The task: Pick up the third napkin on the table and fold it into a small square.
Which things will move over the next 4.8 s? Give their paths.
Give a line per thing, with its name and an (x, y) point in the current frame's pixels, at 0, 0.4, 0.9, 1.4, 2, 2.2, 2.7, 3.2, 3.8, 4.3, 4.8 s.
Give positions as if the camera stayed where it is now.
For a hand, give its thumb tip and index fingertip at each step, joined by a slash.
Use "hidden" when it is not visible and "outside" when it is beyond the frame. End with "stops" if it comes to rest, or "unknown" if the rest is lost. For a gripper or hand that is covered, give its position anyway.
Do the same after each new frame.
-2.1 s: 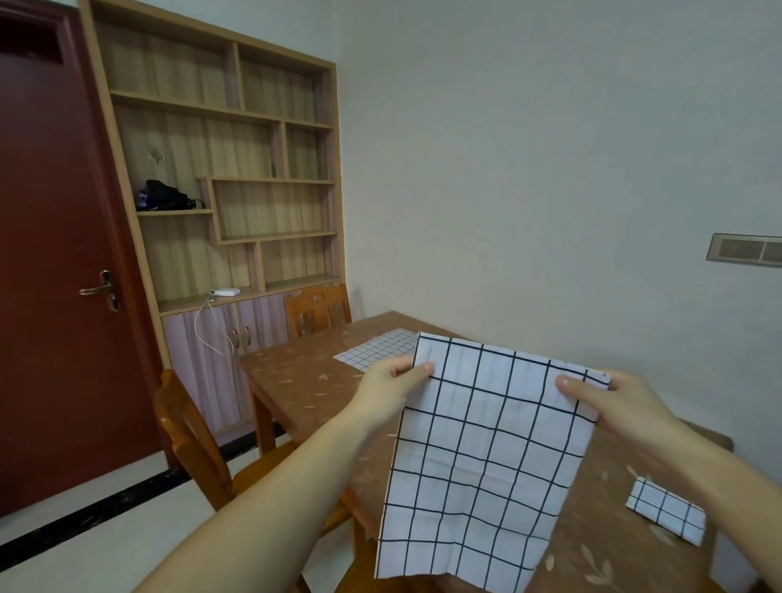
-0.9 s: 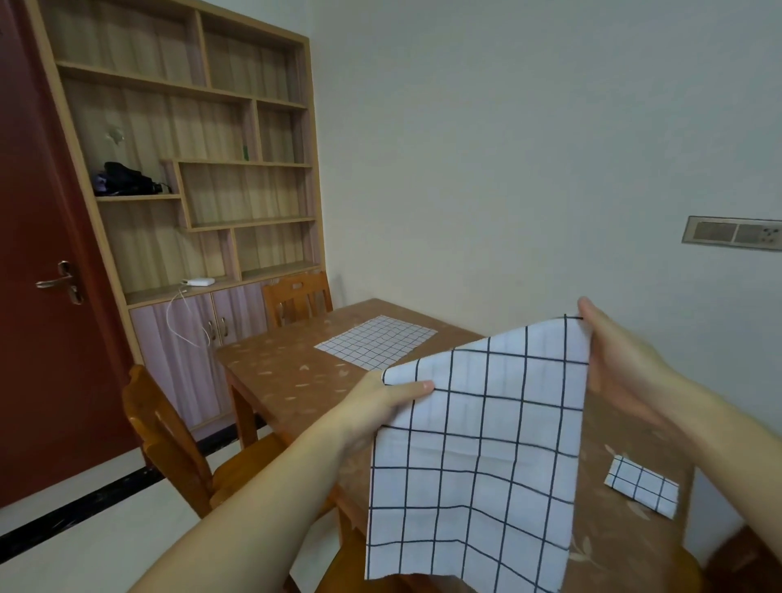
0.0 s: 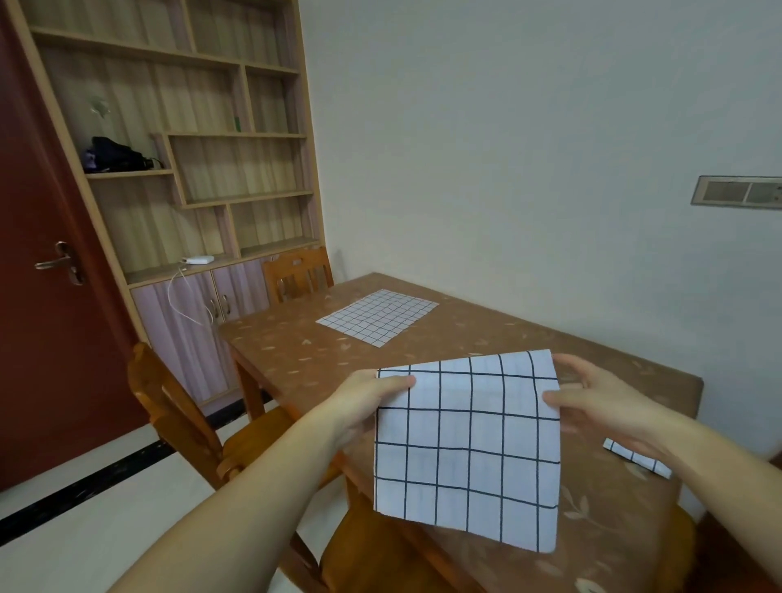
white grid-patterned napkin: (469, 446) (480, 428) (472, 428) (471, 412) (466, 398) (494, 425) (459, 429) (448, 419) (521, 443) (499, 444) (509, 421)
left hand: (417, 380)/(417, 383) (408, 389)/(410, 383) (399, 368)/(391, 331) (395, 362)/(396, 348) (385, 362)/(381, 370) (427, 381)/(426, 375) (441, 340)/(454, 353) (433, 327)/(444, 335) (448, 403)/(459, 393) (445, 390)/(453, 377) (439, 383)/(456, 373)
right hand: (545, 401)/(536, 362) (553, 377)/(547, 357) (552, 374)/(553, 345) (552, 359)/(546, 326) (541, 344)/(538, 347) (511, 332)/(510, 334) (511, 364)/(506, 377) (528, 372)/(525, 379) (561, 332)/(533, 340) (526, 421)/(514, 406) (543, 392)/(522, 380)

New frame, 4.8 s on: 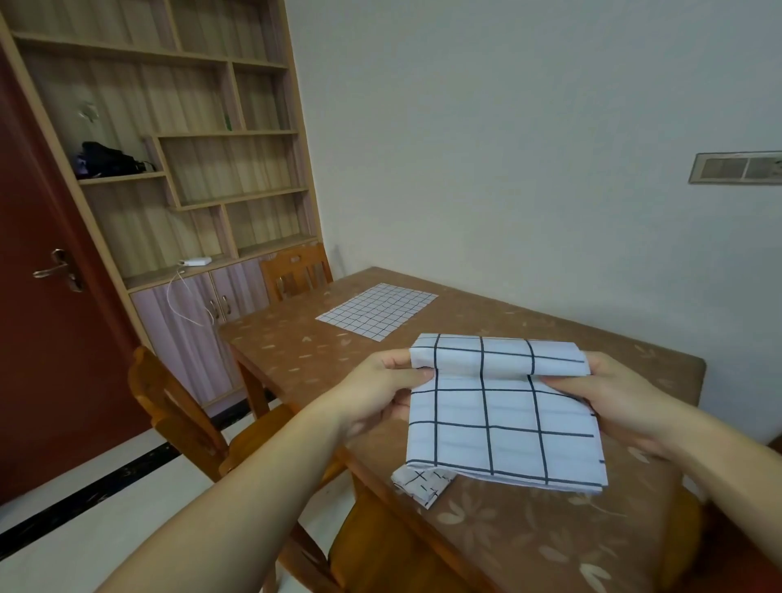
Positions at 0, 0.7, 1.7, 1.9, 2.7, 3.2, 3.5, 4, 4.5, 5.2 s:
white grid-patterned napkin: (503, 411) (501, 398) (488, 412) (487, 410) (492, 434) (482, 389) (485, 364) (493, 389) (488, 396) (506, 425)
left hand: (432, 376)/(449, 365) (436, 363)/(448, 366) (451, 343)/(457, 338) (451, 343)/(460, 337) (490, 339)/(487, 349) (440, 288)/(448, 298) (396, 269)/(443, 286) (461, 376)/(477, 360) (437, 370)/(455, 359) (474, 405)/(484, 397)
right hand: (537, 380)/(516, 369) (589, 376)/(531, 385) (525, 344)/(517, 344) (527, 343)/(520, 342) (509, 336)/(501, 337) (505, 382)/(575, 403) (517, 363)/(582, 389) (509, 378)/(496, 390) (529, 382)/(516, 384) (521, 384)/(507, 378)

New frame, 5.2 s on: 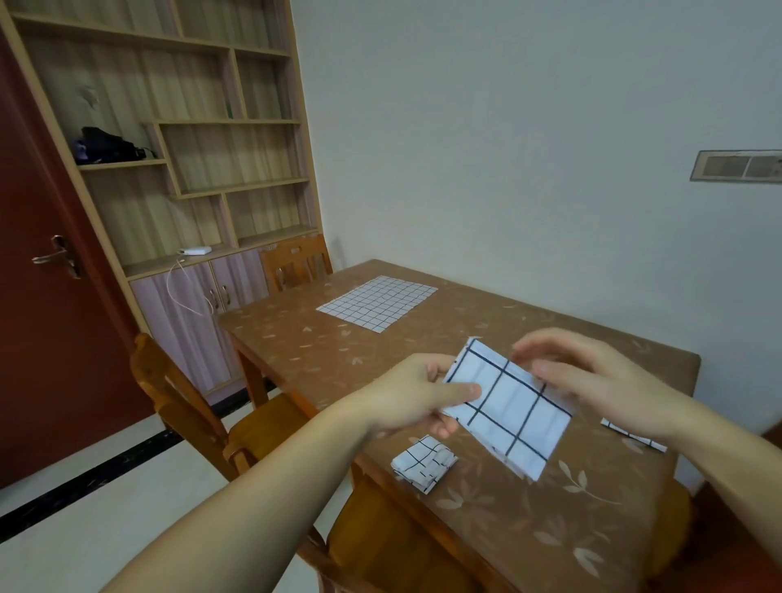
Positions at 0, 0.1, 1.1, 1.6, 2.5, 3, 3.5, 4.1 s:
white grid-patterned napkin: (510, 408) (520, 426) (500, 396) (486, 357) (450, 406) (310, 410) (223, 378) (253, 353)
left hand: (478, 389)/(488, 382) (486, 401)/(501, 396) (470, 356)/(460, 382) (450, 330)/(445, 352) (429, 401)/(432, 409) (248, 393)/(257, 393) (150, 363)/(152, 363) (214, 333)/(215, 333)
right hand: (526, 369)/(512, 363) (514, 355)/(512, 393) (513, 339)/(516, 397) (501, 380)/(547, 433) (451, 438)/(439, 427) (309, 425)/(300, 434) (207, 370)/(216, 380) (239, 348)/(255, 343)

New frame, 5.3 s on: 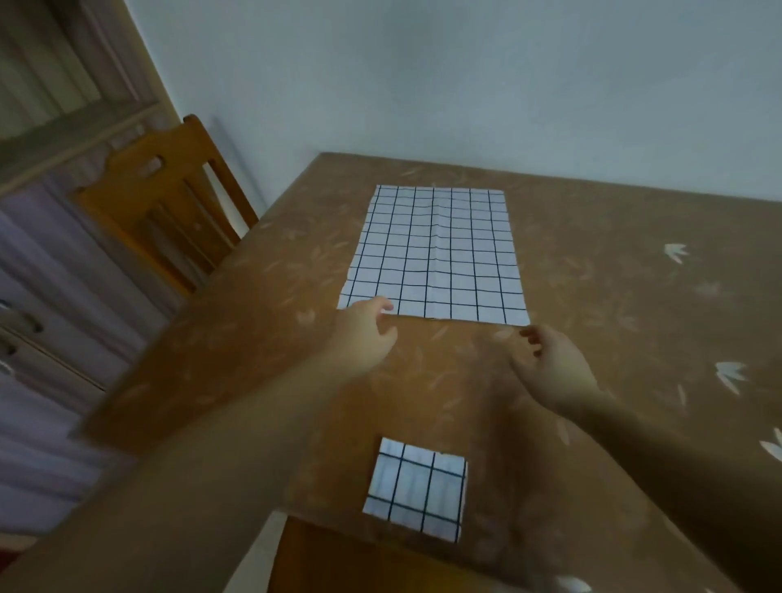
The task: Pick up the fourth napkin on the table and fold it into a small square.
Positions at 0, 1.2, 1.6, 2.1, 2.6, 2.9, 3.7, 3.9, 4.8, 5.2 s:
white grid-patterned napkin: (436, 251) (467, 272) (529, 293) (566, 413) outside outside hidden hidden hidden hidden
left hand: (394, 323)/(393, 303) (446, 294)/(441, 304) (517, 289)/(518, 297) outside unknown
right hand: (508, 351)/(519, 331) (494, 308)/(495, 317) (553, 315)/(556, 329) outside/(767, 242) unknown

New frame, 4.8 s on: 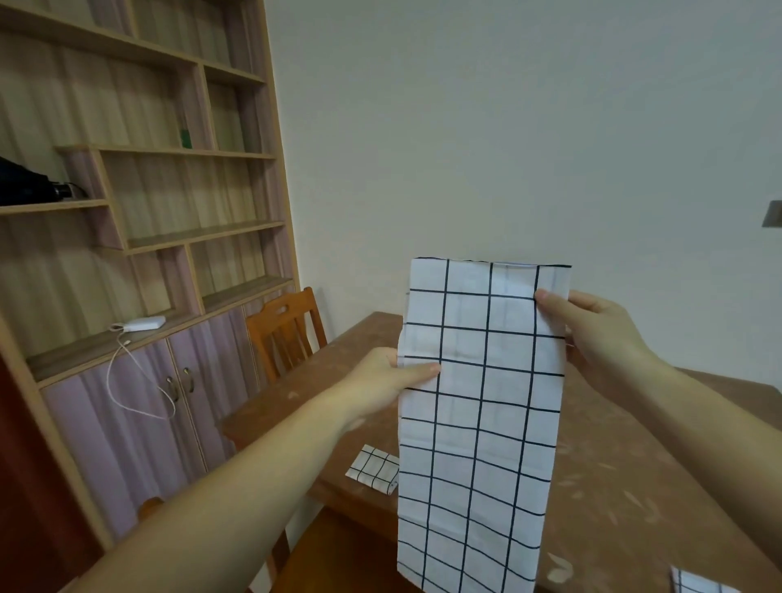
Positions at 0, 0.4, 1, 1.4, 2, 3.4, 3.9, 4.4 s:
white grid-patterned napkin: (479, 422) (480, 405) (473, 484) (459, 467) (464, 443) (489, 441) (455, 428) (481, 425)
left hand: (438, 368)/(445, 365) (447, 373)/(455, 372) (437, 387)/(437, 385) (429, 382)/(430, 388) (431, 390)/(402, 352) (472, 381)/(467, 374) (438, 344)/(433, 361) (405, 364)/(411, 358)
right hand: (533, 291)/(527, 305) (540, 275)/(534, 292) (505, 394)/(495, 401) (511, 412)/(496, 392) (519, 389)/(519, 370) (512, 354)/(504, 360) (508, 437)/(509, 427) (544, 379)/(542, 360)

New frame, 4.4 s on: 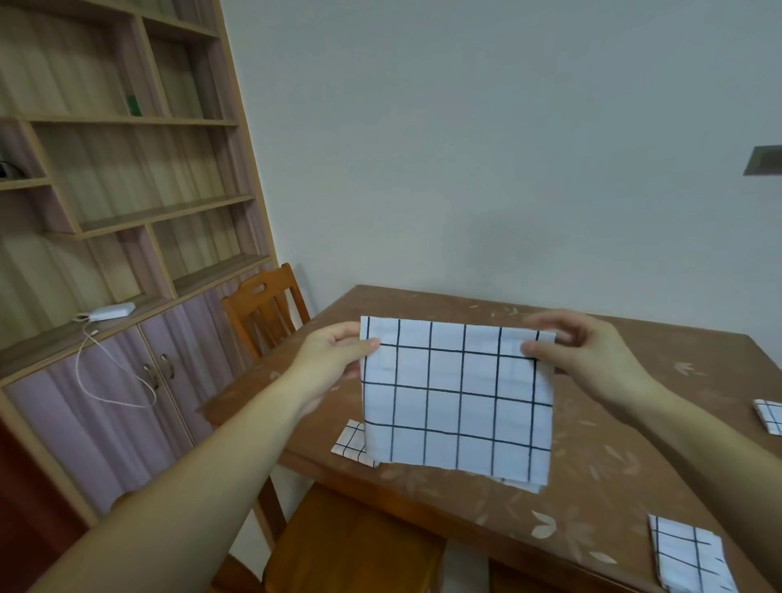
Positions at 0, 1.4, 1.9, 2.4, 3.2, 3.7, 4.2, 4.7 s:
white grid-patterned napkin: (458, 399) (505, 420) (483, 388) (491, 418) (495, 395) (497, 439) (488, 457) (492, 413)
left hand: (376, 339)/(383, 332) (472, 359)/(478, 383) (425, 336)/(427, 330) (438, 387)/(429, 383) (435, 369)/(437, 371) (467, 356)/(465, 370) (468, 367)/(469, 369) (495, 390)/(485, 379)
right hand: (522, 347)/(520, 327) (523, 321)/(519, 324) (511, 405)/(502, 401) (526, 394)/(544, 357) (549, 381)/(554, 390) (479, 382)/(482, 402) (496, 362)/(484, 360) (531, 317)/(520, 327)

